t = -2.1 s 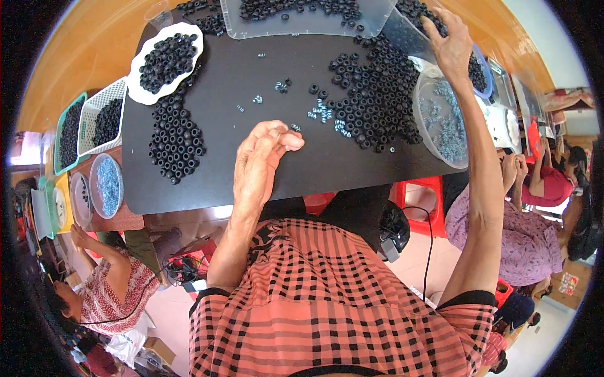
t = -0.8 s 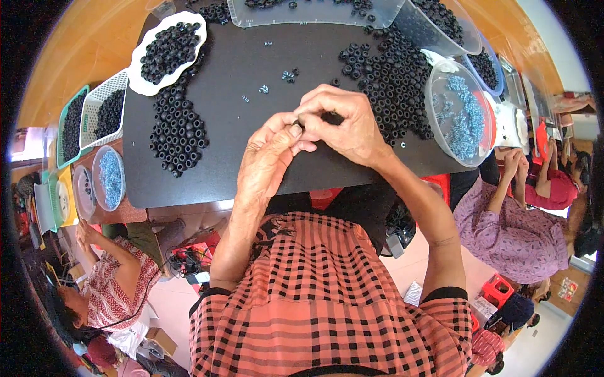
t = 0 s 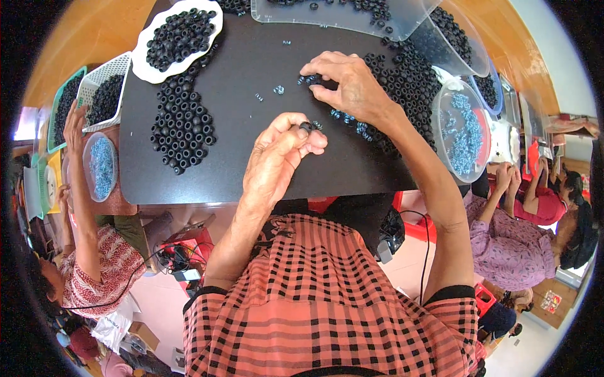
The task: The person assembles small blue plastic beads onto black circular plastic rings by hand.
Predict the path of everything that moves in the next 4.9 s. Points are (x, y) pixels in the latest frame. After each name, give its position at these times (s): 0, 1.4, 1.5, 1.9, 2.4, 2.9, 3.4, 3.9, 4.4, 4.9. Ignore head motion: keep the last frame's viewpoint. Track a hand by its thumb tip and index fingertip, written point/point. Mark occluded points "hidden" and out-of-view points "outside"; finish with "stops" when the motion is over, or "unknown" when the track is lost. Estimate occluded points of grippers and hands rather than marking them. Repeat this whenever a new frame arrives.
black plastic ring: (306, 127) (308, 128) (307, 128) (308, 133) (307, 132) (306, 127) (310, 131) (310, 135) (312, 128) (317, 136)
small blue bead: (301, 80) (314, 125) (312, 125) hidden hidden hidden hidden hidden hidden hidden
small black plastic cap: (320, 76) (320, 76) (320, 76) (320, 76) (318, 74) (315, 122) (315, 127) hidden hidden hidden
left hand: (299, 129)/(308, 124) (300, 130)/(310, 123) (301, 130)/(310, 123) (303, 134)/(313, 128) (300, 134)/(311, 129) (298, 130)/(306, 121) (301, 133)/(310, 125) (301, 133)/(315, 128) (300, 132)/(312, 124) (310, 138)/(321, 131)
right hand: (316, 87)/(307, 73) (319, 133)/(315, 122) (318, 133)/(315, 122) (316, 129)/(312, 122) (330, 73)/(317, 67) (324, 124)/(318, 115) (321, 132)/(318, 124) (324, 131)/(315, 126) (319, 138)/(311, 117) (328, 135)/(318, 125)

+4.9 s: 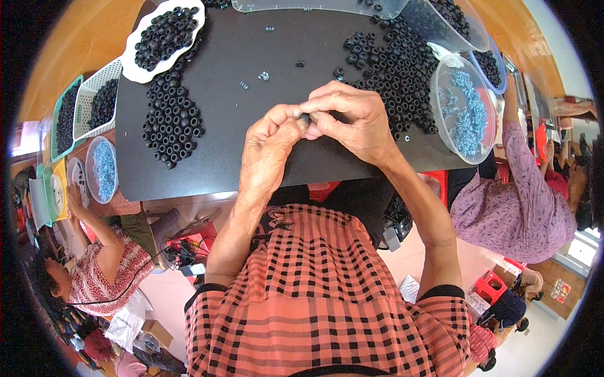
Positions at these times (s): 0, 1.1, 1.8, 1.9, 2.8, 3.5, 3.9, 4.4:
black plastic ring: (304, 119) (309, 115) (342, 82) (391, 36) hidden hidden hidden hidden
black plastic ring: (339, 72) (339, 72) hidden hidden (345, 43) (302, 100) (303, 110) (294, 109)
left hand: (298, 122)/(309, 113) (294, 117)/(305, 110) (280, 107)/(300, 106) (271, 110)/(293, 109) (287, 118)/(304, 114) (289, 103)/(297, 90) (290, 113)/(304, 106) (287, 113)/(295, 108)
right hand: (316, 117)/(304, 107) (306, 125)/(305, 102) (340, 90)/(342, 72) (388, 44)/(394, 29) (347, 49)/(341, 37) (309, 111)/(308, 97) (312, 96)/(314, 94) (273, 31)/(265, 23)

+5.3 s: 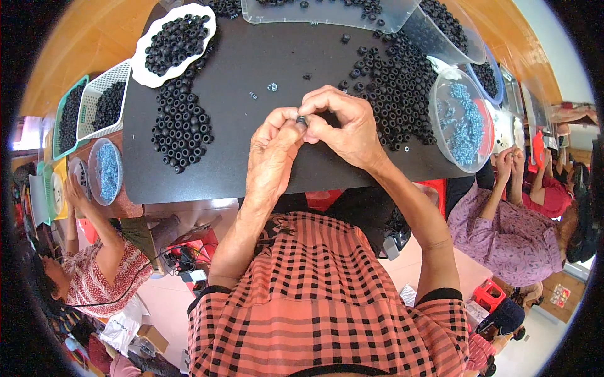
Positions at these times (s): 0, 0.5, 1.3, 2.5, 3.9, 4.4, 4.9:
black plastic ring: (301, 122) (302, 121) (308, 121) (310, 124) (439, 28) hidden hidden
black plastic ring: (345, 39) (345, 39) (345, 39) (345, 39) (345, 39) (349, 34) (303, 88)
small black plastic cap: (307, 77) (310, 74) (314, 117) hidden hidden hidden hidden
left hand: (296, 122)/(302, 113) (295, 123)/(303, 117) (300, 123)/(310, 117) (303, 126)/(309, 119) (281, 118)/(300, 120) (289, 119)/(308, 122) (284, 113)/(302, 105)
right hand: (308, 120)/(307, 115) (311, 81)/(305, 67) (320, 113)/(309, 113) (319, 130)/(310, 112) (437, 32)/(439, 24) (351, 37)/(347, 26) (313, 96)/(304, 77)

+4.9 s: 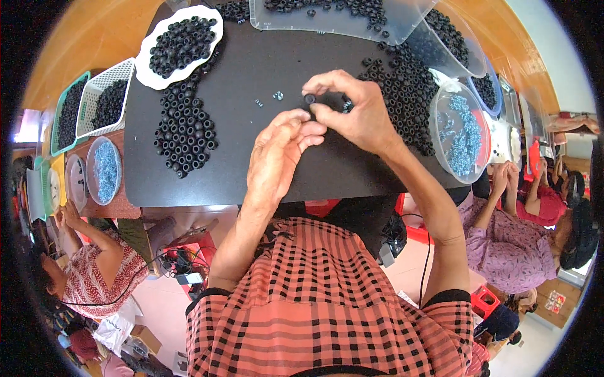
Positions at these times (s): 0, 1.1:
black plastic ring: (310, 99) (305, 123)
left hand: (290, 123)/(307, 115) (290, 126)/(293, 115)
right hand: (319, 107)/(311, 87) (310, 131)/(309, 116)

